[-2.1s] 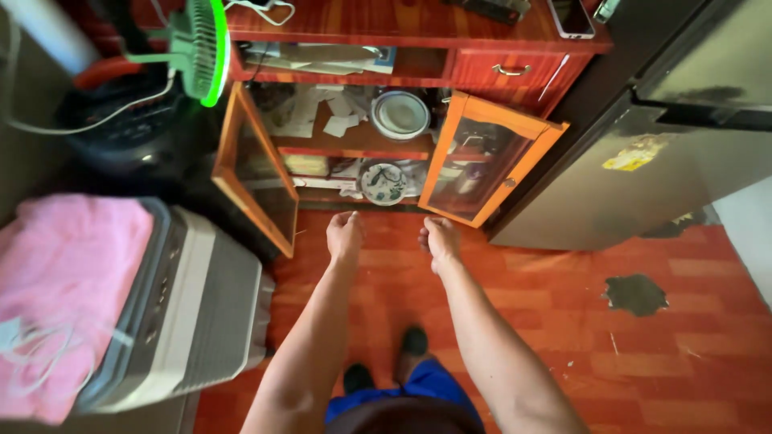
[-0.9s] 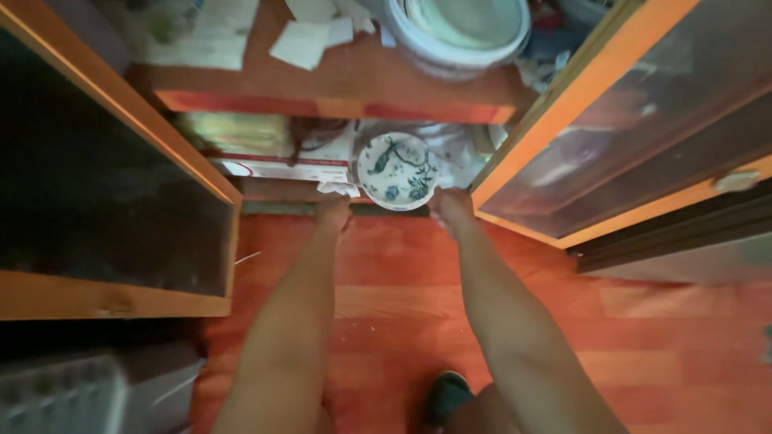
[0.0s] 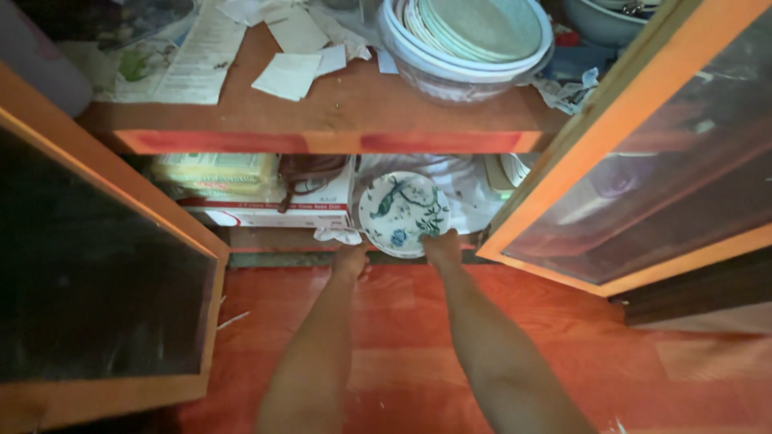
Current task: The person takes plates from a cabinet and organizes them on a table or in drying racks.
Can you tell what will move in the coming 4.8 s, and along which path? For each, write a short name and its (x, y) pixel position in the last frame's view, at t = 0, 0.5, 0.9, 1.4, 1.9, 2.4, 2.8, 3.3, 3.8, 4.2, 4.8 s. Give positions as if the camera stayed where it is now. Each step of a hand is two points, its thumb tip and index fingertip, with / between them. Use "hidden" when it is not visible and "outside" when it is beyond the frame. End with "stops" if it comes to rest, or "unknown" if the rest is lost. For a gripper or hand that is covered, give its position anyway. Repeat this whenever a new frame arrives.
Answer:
white plate with green bird and flower pattern: (404, 213) (393, 208) (402, 231) (432, 331) hidden hidden hidden hidden hidden hidden hidden
left hand: (364, 241)/(366, 249) (365, 246)/(369, 251) (349, 238)/(366, 248) (342, 230)/(368, 226) (321, 307)/(349, 293) (336, 334)/(409, 327) outside unknown
right hand: (421, 237)/(436, 238) (431, 236)/(446, 230) (455, 237)/(456, 228) (450, 236)/(443, 228) (490, 285)/(460, 285) (689, 373)/(611, 343) outside unknown

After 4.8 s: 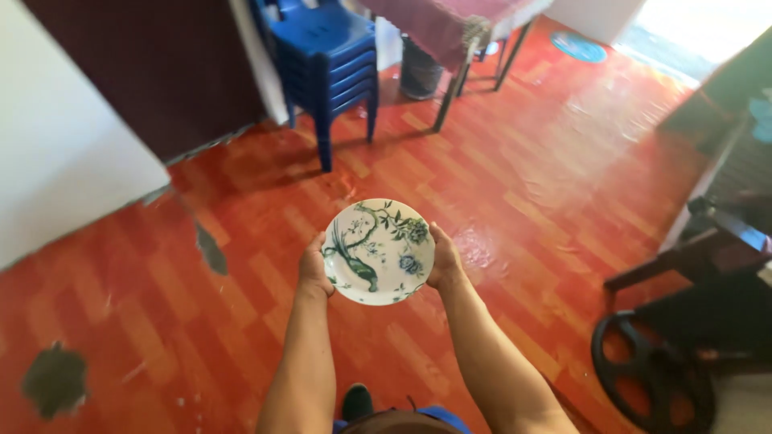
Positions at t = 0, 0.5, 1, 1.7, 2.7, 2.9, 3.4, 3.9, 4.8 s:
white plate with green bird and flower pattern: (379, 251) (432, 170) (464, 90) (520, 22) outside outside outside outside outside
left hand: (323, 237)/(342, 234) (394, 140)/(410, 143) (435, 69)/(440, 77) outside/(503, 5) outside outside outside outside outside
right hand: (431, 223)/(407, 225) (476, 153)/(457, 149) (503, 78)/(487, 75) (555, 17)/(542, 13) outside outside outside outside outside

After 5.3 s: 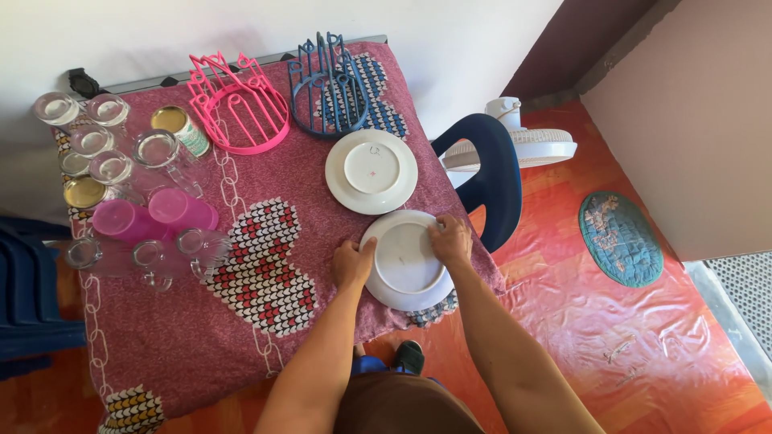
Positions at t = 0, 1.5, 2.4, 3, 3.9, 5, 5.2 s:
left hand: (376, 239)/(361, 250) (305, 355)/(298, 351) outside outside outside unknown
right hand: (428, 227)/(438, 218) (353, 305)/(353, 283) outside outside outside unknown

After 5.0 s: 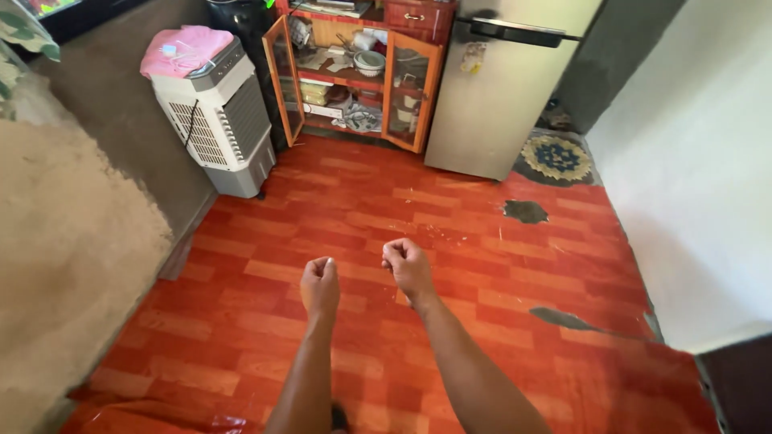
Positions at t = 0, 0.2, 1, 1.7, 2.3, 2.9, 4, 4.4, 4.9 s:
white plate with green bird and flower pattern: (363, 119) (363, 119) (363, 119) (363, 119) (363, 119) (363, 119) (344, 133) (346, 137) (348, 139)
left hand: (331, 259)/(331, 260) (314, 213)/(314, 216) (298, 89)/(297, 95) (292, 49)/(291, 55) (303, 58)/(301, 64) (328, 106)/(326, 106) (336, 147)/(337, 149) stops
right hand: (386, 246)/(385, 251) (367, 193)/(366, 198) (344, 79)/(343, 83) (330, 50)/(331, 55) (333, 53)/(335, 57) (342, 82)/(343, 86) (352, 139)/(359, 142) (353, 148)/(363, 147) (357, 150)/(366, 149)

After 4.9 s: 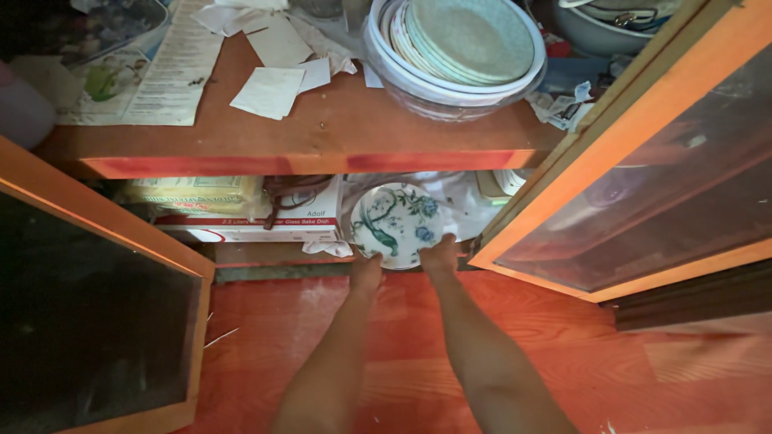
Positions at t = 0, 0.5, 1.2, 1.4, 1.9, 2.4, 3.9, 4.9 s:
white plate with green bird and flower pattern: (397, 225) (398, 245) (387, 307) (394, 323) (520, 340) outside hidden hidden
left hand: (380, 254)/(359, 239) (344, 238)/(367, 228) (319, 295)/(346, 283) (305, 299)/(344, 286) (375, 258)/(454, 253) outside unknown
right hand: (422, 251)/(445, 239) (442, 226)/(438, 217) (450, 269)/(428, 269) (479, 290)/(448, 288) (751, 327)/(650, 299) outside unknown

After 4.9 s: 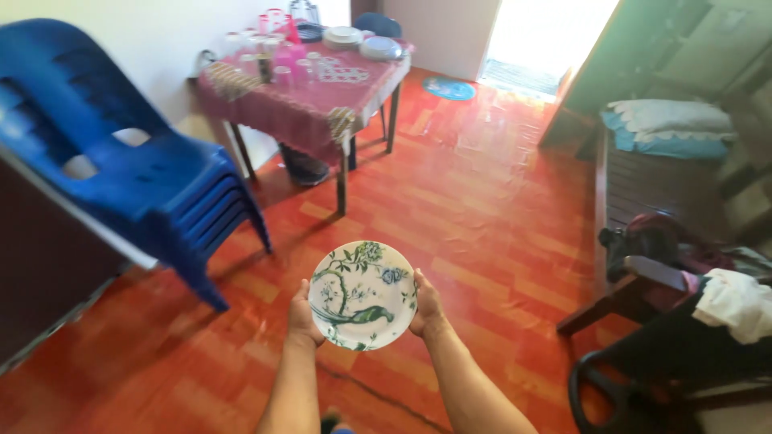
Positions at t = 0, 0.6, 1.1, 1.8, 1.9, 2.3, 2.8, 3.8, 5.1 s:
white plate with green bird and flower pattern: (363, 295) (406, 170) (440, 121) (432, 58) (426, 50) (408, 27) (397, 6) (389, 24) (390, 23)
left hand: (307, 279)/(334, 272) (368, 165)/(389, 166) (406, 120)/(424, 124) (399, 61)/(410, 63) (395, 56)/(404, 59) (380, 40)/(386, 41) (374, 21)/(377, 28) (374, 34)/(374, 43) (361, 20)/(356, 28)
right hand: (416, 270)/(394, 270) (446, 169)/(429, 168) (472, 124)/(456, 122) (453, 64)/(441, 64) (448, 55)/(437, 57) (430, 35)/(421, 43) (404, 9)/(402, 11) (392, 31)/(392, 37) (373, 8)/(373, 12)

